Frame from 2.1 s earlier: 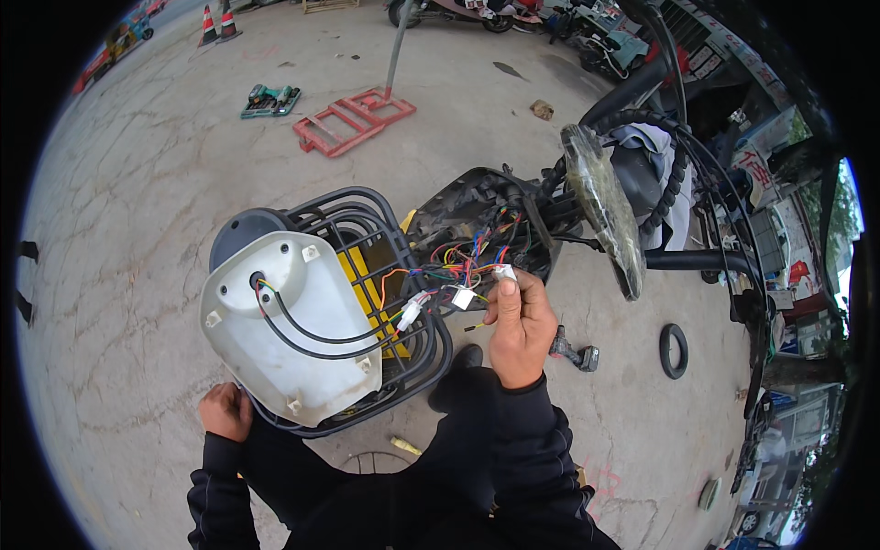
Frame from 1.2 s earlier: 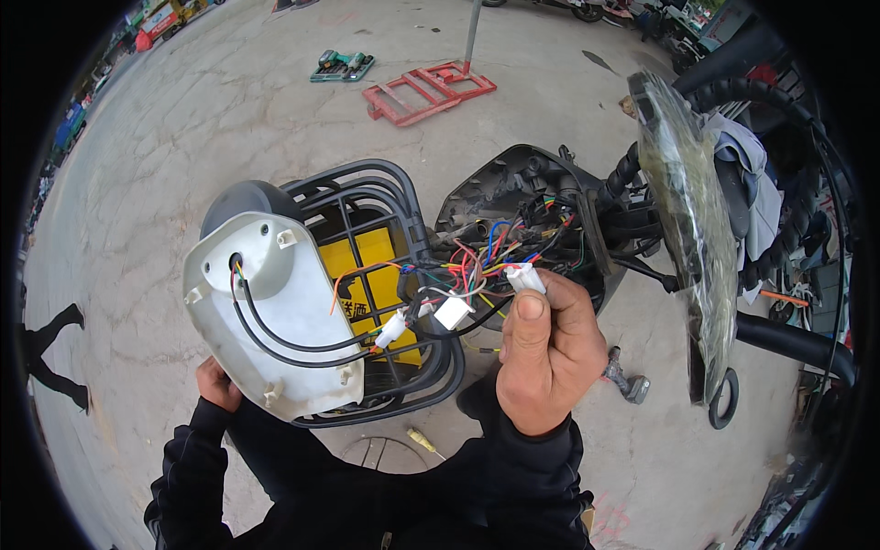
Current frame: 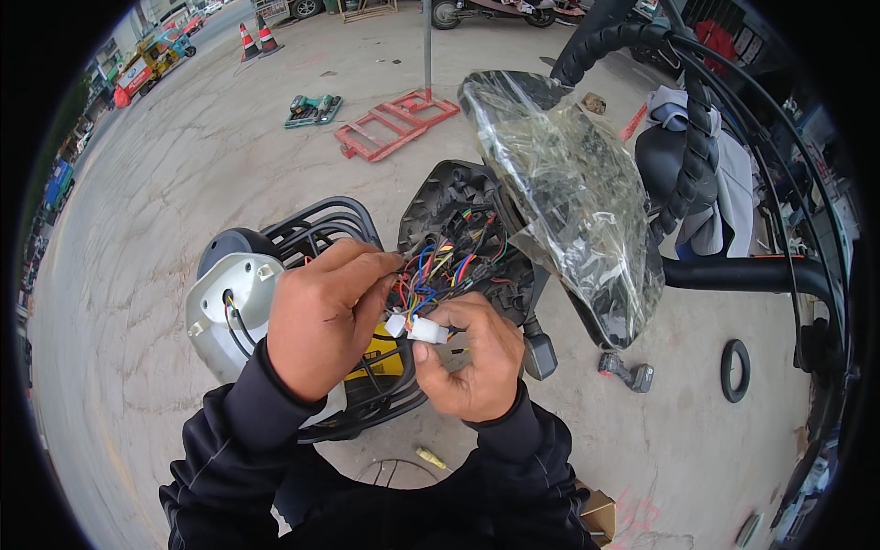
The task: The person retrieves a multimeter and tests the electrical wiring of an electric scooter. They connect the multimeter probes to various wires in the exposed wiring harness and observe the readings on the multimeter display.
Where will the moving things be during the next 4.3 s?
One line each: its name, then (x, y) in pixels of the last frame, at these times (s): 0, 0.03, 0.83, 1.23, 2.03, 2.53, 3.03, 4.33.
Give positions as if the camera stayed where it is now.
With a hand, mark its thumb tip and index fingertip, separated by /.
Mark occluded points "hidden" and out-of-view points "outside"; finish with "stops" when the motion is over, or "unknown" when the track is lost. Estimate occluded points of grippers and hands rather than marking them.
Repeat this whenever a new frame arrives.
white plastic wire connector: (428, 330) (426, 330) (418, 328) (413, 328) (383, 318) (417, 314) (414, 254) hidden
multicolored wiring harness: (426, 274) (426, 272) (423, 273) (424, 271) (403, 279) (426, 270) (426, 270) hidden
left hand: (384, 282)/(397, 264) (383, 281)/(395, 264) (379, 278)/(394, 264) (379, 279)/(390, 271) (368, 275)/(373, 266) (363, 333)/(366, 273) (343, 498)/(346, 497) (360, 490)/(359, 484)
right hand: (420, 342)/(440, 316) (419, 342)/(438, 316) (415, 341)/(431, 312) (414, 336)/(432, 313) (397, 341)/(420, 316) (415, 334)/(433, 307) (575, 505)/(575, 520) (525, 504)/(530, 518)

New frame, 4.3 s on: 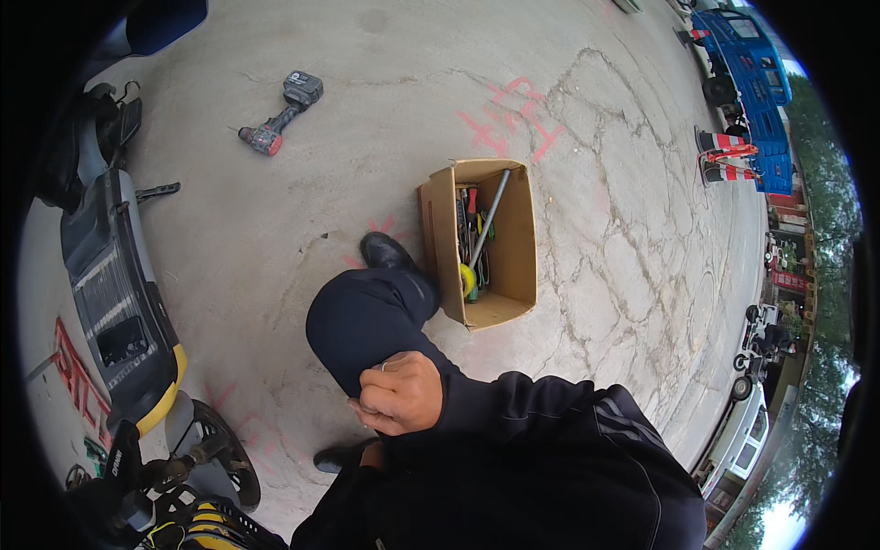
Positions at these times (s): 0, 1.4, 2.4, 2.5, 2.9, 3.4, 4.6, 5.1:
left hand: (395, 450)/(391, 446) (292, 48)/(280, 69) unknown
right hand: (360, 401)/(382, 400) (635, 164)/(645, 172) outside outside outside unknown

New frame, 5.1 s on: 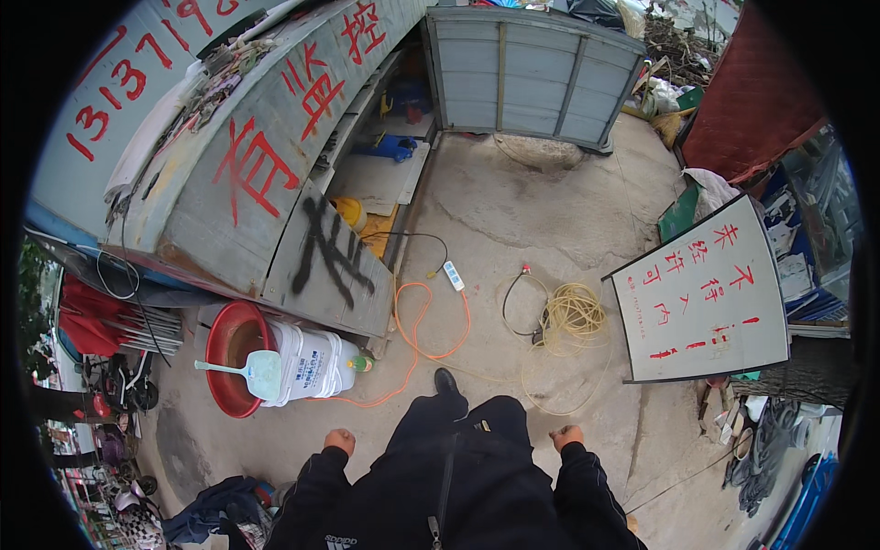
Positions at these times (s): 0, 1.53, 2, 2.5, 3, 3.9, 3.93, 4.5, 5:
gray metal cabinet lid with red characters: (289, 124) (233, 61) (231, 58) (228, 62) (241, 61) (245, 72) (247, 74) (258, 78) (283, 108)
left hand: (351, 436)/(349, 441) (294, 67)/(280, 27) (287, 74)/(267, 29) (295, 64)/(282, 24) (302, 61)/(293, 23) (294, 59)/(286, 21) (296, 59)/(288, 22) (302, 60)/(292, 24) (298, 63)/(294, 27)
right hand: (549, 433)/(560, 437) (464, 284)/(473, 284) (465, 291)/(473, 295) (471, 285)/(479, 285) (471, 285)/(480, 285) (474, 289)/(483, 290) (474, 288)/(484, 290) (475, 288)/(485, 290) (426, 238)/(436, 239)

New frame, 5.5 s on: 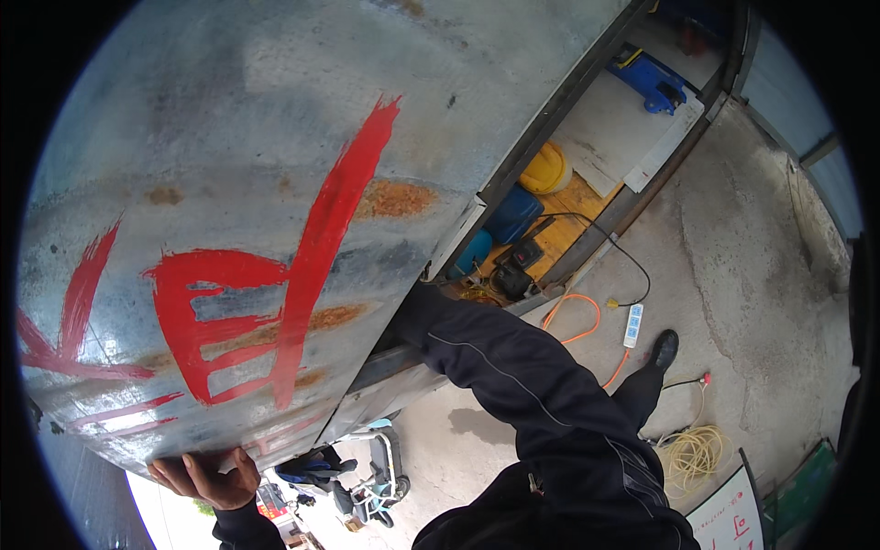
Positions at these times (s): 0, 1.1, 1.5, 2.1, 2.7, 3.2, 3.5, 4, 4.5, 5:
gray metal cabinet lid with red characters: (275, 220) (269, 192) (286, 186) (260, 253) (269, 246) (247, 390) (247, 390) hidden hidden hidden
blue digital multimeter: hidden hidden hidden (395, 283) (428, 330) outside outside outside outside outside
roll of black electrical tape: hidden hidden hidden hidden (451, 277) (470, 512) outside outside outside outside
black multimeter probes with leads: hidden hidden hidden (420, 286) (484, 319) outside outside outside outside outside
left hand: (228, 451)/(179, 456) (233, 459)/(189, 461) (234, 459)/(193, 460) (223, 447)/(190, 450) (229, 447)/(205, 448) (348, 516)/(325, 504) (399, 549)/(416, 544) outside outside outside
right hand: (346, 295)/(342, 279) (315, 263)/(308, 251) (316, 264)/(319, 257) (397, 306)/(408, 249) (455, 353)/(455, 296) outside/(468, 532) outside outside outside outside

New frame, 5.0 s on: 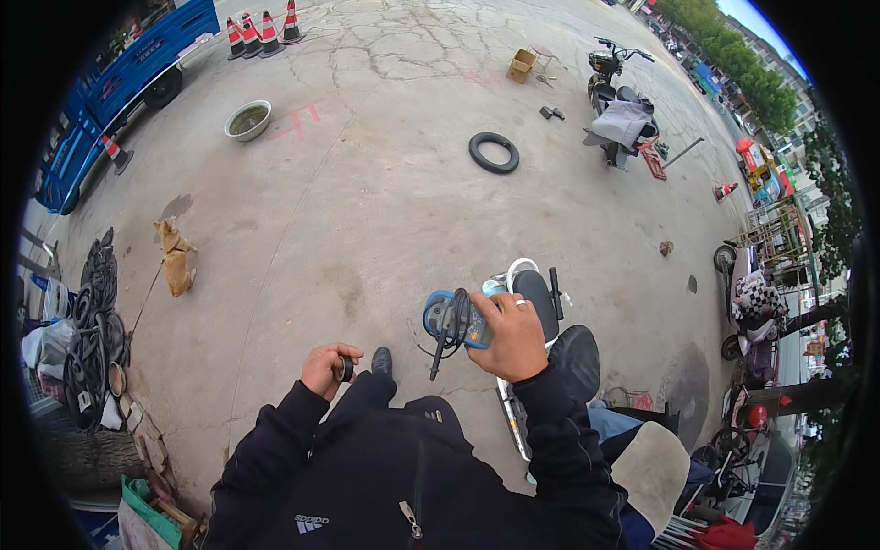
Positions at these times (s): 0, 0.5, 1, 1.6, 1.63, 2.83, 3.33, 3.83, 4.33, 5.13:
blue digital multimeter: (458, 319) (488, 136) (504, 67) (535, 42) (535, 40) (576, 10) (595, 21) (602, 29) (599, 37) (588, 49)
roll of black electrical tape: (344, 368) (459, 176) (438, 69) (458, 14) (459, 14) (561, 7) (585, 13) (593, 20) (591, 30) (588, 44)
black multimeter probes with leads: (440, 351) (482, 149) (448, 71) (466, 16) (466, 16) (573, 8) (595, 20) (602, 30) (598, 36) (587, 59)
left hand: (340, 365)/(358, 357) (482, 156)/(478, 178) (456, 67)/(449, 74) (471, 18)/(467, 22) (473, 17)/(469, 21) (567, 8)/(569, 14) (590, 17)/(591, 20) (598, 23)/(599, 26) (598, 33)/(596, 35) (590, 47)/(589, 51)
right hand: (477, 344)/(475, 299) (493, 154)/(504, 129) (513, 77)/(511, 59) (541, 46)/(542, 41) (540, 43)/(540, 40) (580, 15)/(580, 7) (597, 25)/(600, 19) (599, 24)/(597, 26) (595, 31)/(595, 34) (586, 58)/(586, 59)

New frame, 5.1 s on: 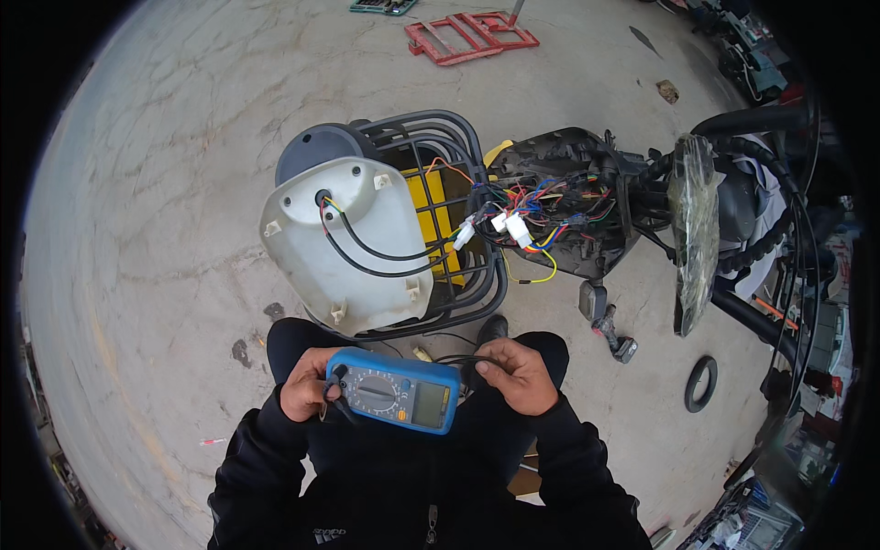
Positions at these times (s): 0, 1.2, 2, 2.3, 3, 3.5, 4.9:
blue digital multimeter: (393, 392) (474, 391) (448, 373) (447, 380) (410, 330) (400, 303) (413, 349)
roll of black electrical tape: (322, 408) (410, 444) (422, 429) (421, 429) (396, 372) (393, 329) (447, 407)
black multimeter probes with leads: (481, 362) (480, 443) hidden hidden (517, 403) (637, 366) (502, 388)
left hand: (343, 392)/(371, 369) (435, 433)/(456, 403) (443, 402)/(451, 384) (442, 405)/(451, 385) (404, 340)/(397, 355) (394, 303)/(398, 309) (469, 382)/(487, 378)
right hand: (481, 367)/(477, 359) (491, 422)/(481, 402) (455, 404)/(468, 412) (469, 407)/(479, 411) (515, 404)/(520, 401) (665, 392)/(670, 394) (515, 365)/(513, 349)

